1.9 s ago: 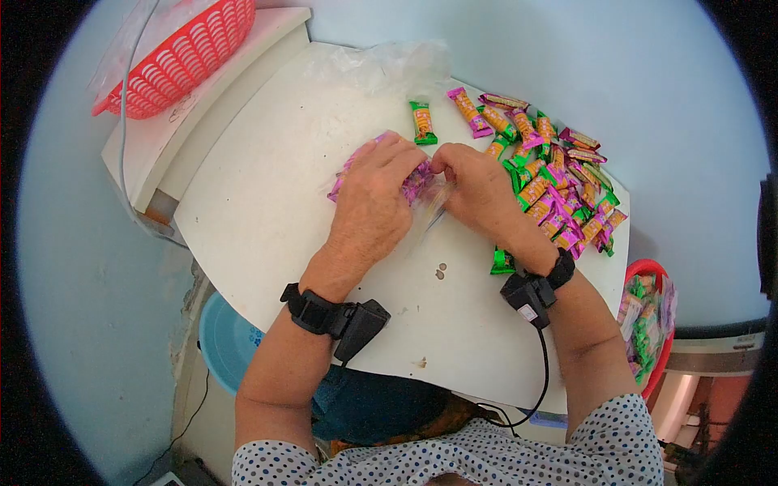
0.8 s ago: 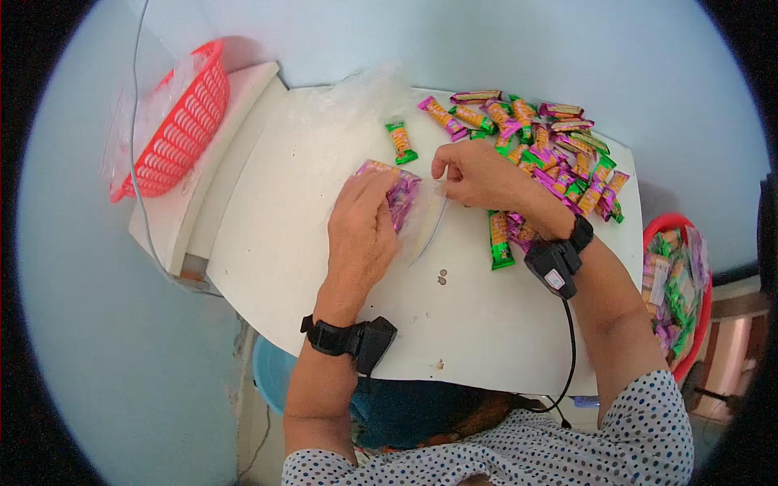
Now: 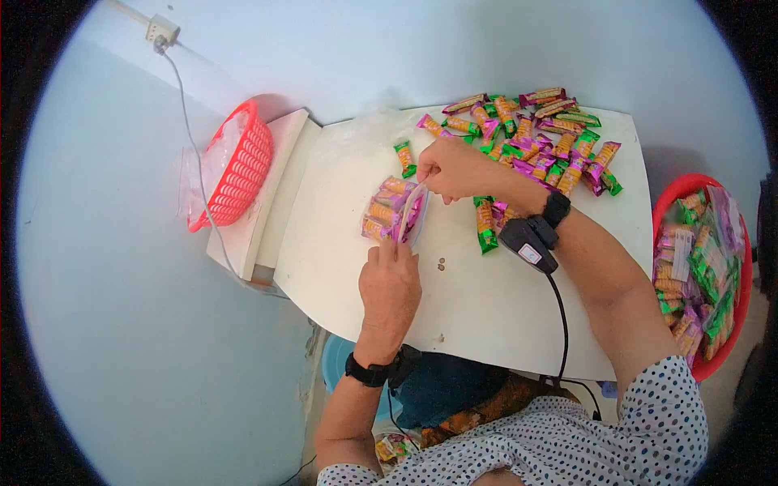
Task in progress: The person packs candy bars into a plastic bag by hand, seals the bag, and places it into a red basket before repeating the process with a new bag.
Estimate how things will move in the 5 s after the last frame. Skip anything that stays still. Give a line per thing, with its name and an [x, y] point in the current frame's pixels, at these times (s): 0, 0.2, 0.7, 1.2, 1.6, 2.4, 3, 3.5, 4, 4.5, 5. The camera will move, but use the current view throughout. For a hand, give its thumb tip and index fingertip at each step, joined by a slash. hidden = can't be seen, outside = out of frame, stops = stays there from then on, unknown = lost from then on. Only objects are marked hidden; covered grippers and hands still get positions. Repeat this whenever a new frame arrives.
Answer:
clear zip bag of pink candy bars: [394, 213] [391, 208] [373, 205] [357, 186] [360, 195] [356, 188] [359, 189] [359, 187] [358, 187] [365, 185] [359, 191]
left hand: [411, 262]/[403, 251] [378, 243]/[373, 239] [314, 191]/[309, 192] [314, 180]/[313, 180] [316, 187]/[318, 186] [326, 177]/[325, 158] [333, 171]/[338, 168] [328, 170]/[338, 167] [313, 170]/[327, 169] [318, 170]/[332, 171] [313, 169]/[324, 172]
right hand: [433, 184]/[428, 185] [431, 188]/[421, 181] [373, 125]/[377, 132] [360, 124]/[362, 129] [364, 151]/[365, 153] [363, 147]/[364, 150] [355, 165]/[357, 163] [357, 153]/[358, 157] [358, 140]/[361, 145] [359, 142]/[364, 150] [349, 156]/[357, 152]

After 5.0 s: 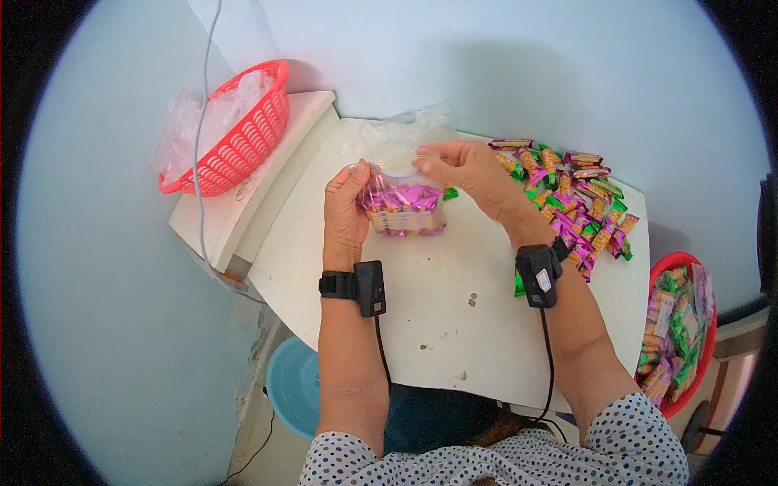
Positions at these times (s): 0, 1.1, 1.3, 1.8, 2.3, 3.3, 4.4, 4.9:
clear zip bag of pink candy bars: [404, 202] [662, 240] [704, 288] [720, 331] [705, 349] [702, 302] stops
clear zip bag with white label: [408, 129] [408, 129] [408, 129] [408, 129] [408, 129] [408, 129] [427, 124] [422, 153]
left hand: [358, 161]/[369, 169] [356, 167]/[384, 171] [354, 168]/[383, 171] [356, 167]/[384, 169] [362, 171]/[389, 175] [369, 170]/[396, 178] [363, 167]/[386, 174] [367, 165]/[395, 169]
right hand: [422, 161]/[417, 158] [712, 221]/[695, 223] [736, 286]/[726, 284] [737, 331]/[732, 322] [723, 322]/[720, 329] [715, 292]/[721, 281] [439, 107]/[447, 114] [451, 149]/[444, 148]

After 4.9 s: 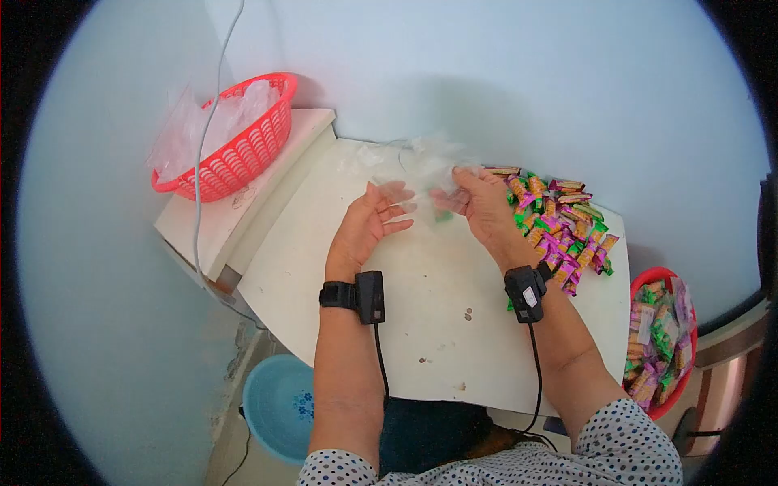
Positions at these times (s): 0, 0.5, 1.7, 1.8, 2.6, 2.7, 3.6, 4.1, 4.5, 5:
clear zip bag with white label: [419, 176] [416, 208] [389, 197] [389, 197] [398, 217] [395, 218] [415, 209] [418, 209] [344, 203] [414, 208]
left hand: [376, 182]/[401, 188] [393, 202]/[399, 201] [349, 184]/[354, 184] [347, 183]/[352, 183] [371, 192]/[379, 196] [363, 190]/[373, 192] [367, 187]/[379, 187] [373, 193]/[384, 188] [338, 171]/[334, 169] [422, 200]/[419, 192]
right hand: [454, 172]/[447, 171] [448, 170]/[448, 188] [445, 180]/[450, 189] [448, 174]/[450, 190] [442, 177]/[438, 197] [442, 175]/[435, 195] [459, 168]/[458, 164] [466, 162]/[466, 159] [451, 162]/[450, 158] [419, 187]/[417, 193]

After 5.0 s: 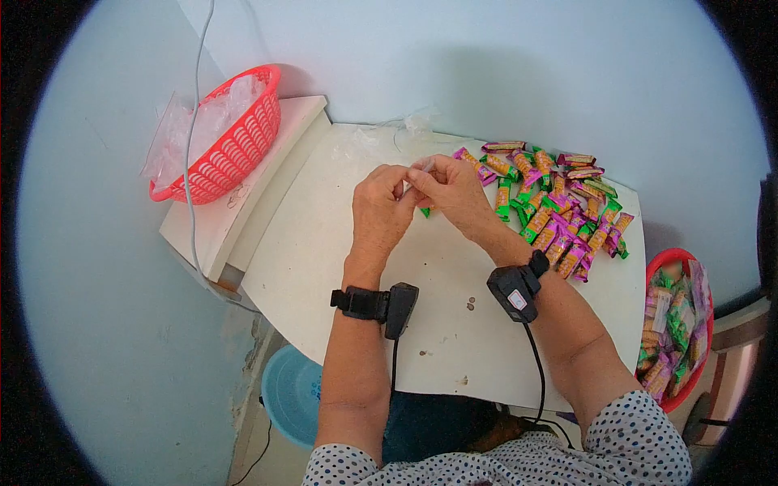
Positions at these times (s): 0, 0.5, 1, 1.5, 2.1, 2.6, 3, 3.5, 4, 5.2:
clear zip bag with white label: [411, 192] [409, 201] [405, 199] [411, 189] [401, 197] [402, 206] [405, 212] [409, 217] [416, 218] [422, 212]
green and orange candy bar: [429, 209] [429, 209] [429, 209] [429, 209] [429, 209] [429, 209] [429, 209] [429, 209] [429, 209] [427, 230]
left hand: [415, 185]/[410, 176] [396, 196]/[396, 194] [381, 175]/[382, 170] [389, 176]/[388, 172] [386, 173]/[384, 169] [380, 178]/[380, 173] [388, 193]/[385, 189] [391, 195]/[389, 194] [407, 208]/[403, 203] [435, 216]/[432, 205]
right hand: [410, 172]/[409, 177] [416, 179]/[418, 184] [424, 203]/[423, 191] [435, 179]/[434, 161] [415, 217]/[405, 206] [419, 239]/[397, 233] [419, 235]/[398, 231] [443, 229]/[423, 234] [475, 181]/[456, 171] [449, 233]/[442, 227]

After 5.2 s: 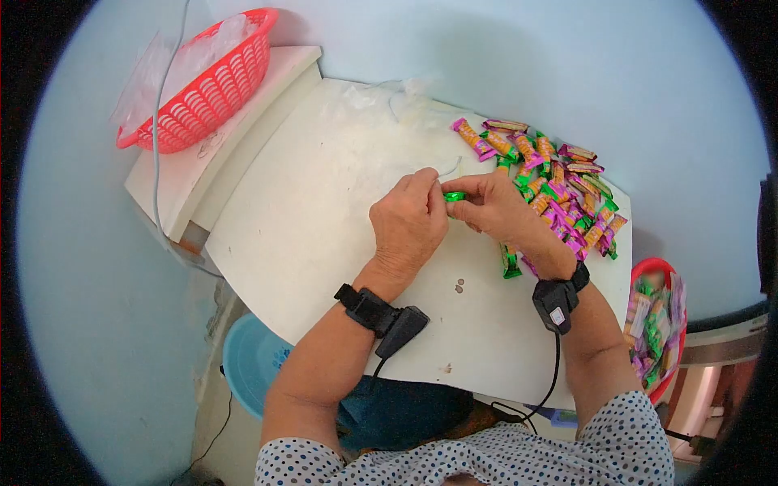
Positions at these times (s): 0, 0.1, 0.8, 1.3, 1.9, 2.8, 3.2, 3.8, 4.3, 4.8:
clear zip bag with white label: [419, 180] [418, 180] [411, 195] [424, 192] [426, 192] [421, 195] [423, 198] [425, 206] [434, 203] [431, 202]
green and orange candy bar: [449, 197] [449, 200] [381, 216] [383, 216] [383, 216] [388, 219] stops
green and orange candy bar: [500, 179] [500, 179] [500, 179] [501, 177] [503, 176] [471, 202] hidden hidden hidden [404, 198]
green and orange candy bar: [509, 258] [509, 258] [509, 258] [509, 258] [509, 258] [509, 258] [509, 258] [509, 258] [496, 247] [482, 216]
left hand: [434, 186]/[432, 174] [435, 186]/[434, 175] [443, 193]/[441, 181] [443, 193]/[442, 182] [444, 198]/[442, 185] [448, 194]/[447, 184] [461, 206]/[460, 194] stops
right hand: [448, 207]/[439, 199] [447, 209]/[436, 204] [439, 226]/[432, 231] [470, 198]/[472, 194] [502, 183]/[505, 176] [483, 206]/[474, 202] [462, 217]/[455, 221] [474, 219]/[470, 215] [506, 254]/[522, 249] [492, 223]/[498, 213]

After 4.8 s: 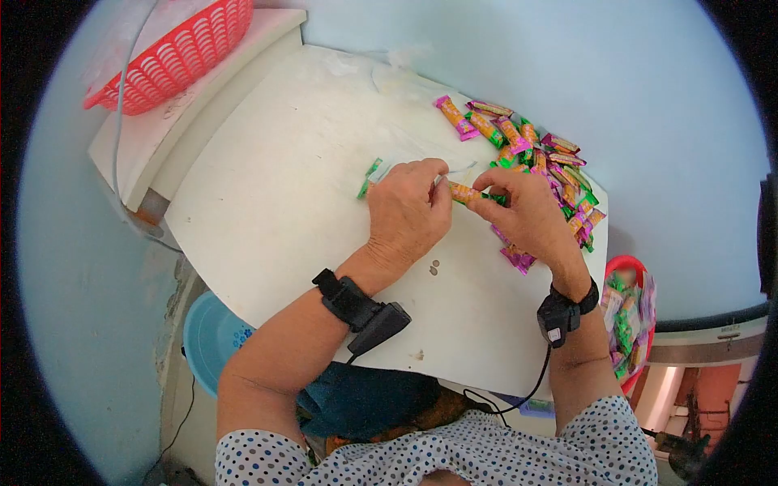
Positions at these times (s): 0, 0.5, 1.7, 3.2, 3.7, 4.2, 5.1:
clear zip bag with white label: [411, 176] [406, 169] [424, 170] [420, 168] [421, 164] [417, 169] [428, 177]
green and orange candy bar: [367, 190] [367, 189] [378, 188] [376, 187] [375, 188] [377, 189] [390, 188]
green and orange candy bar: [381, 171] [376, 170] [393, 169] [391, 168] [390, 169] [390, 169] [403, 175]
green and orange candy bar: [467, 194] [458, 188] [407, 160] [406, 158] [404, 157] [405, 159] [419, 165]
green and orange candy bar: hidden hidden hidden [493, 181] [478, 197] [454, 176] [446, 166]
left hand: [442, 181]/[442, 169] [446, 181]/[445, 171] [452, 190]/[455, 176] [444, 182]/[446, 172] [446, 182]/[448, 170] [453, 188]/[460, 174] [464, 210]/[477, 193]
right hand: [475, 203]/[482, 194] [464, 194]/[464, 188] [518, 156]/[517, 145] [525, 203]/[523, 195] [508, 207]/[507, 204] [479, 188]/[479, 177] [474, 193]/[479, 180]

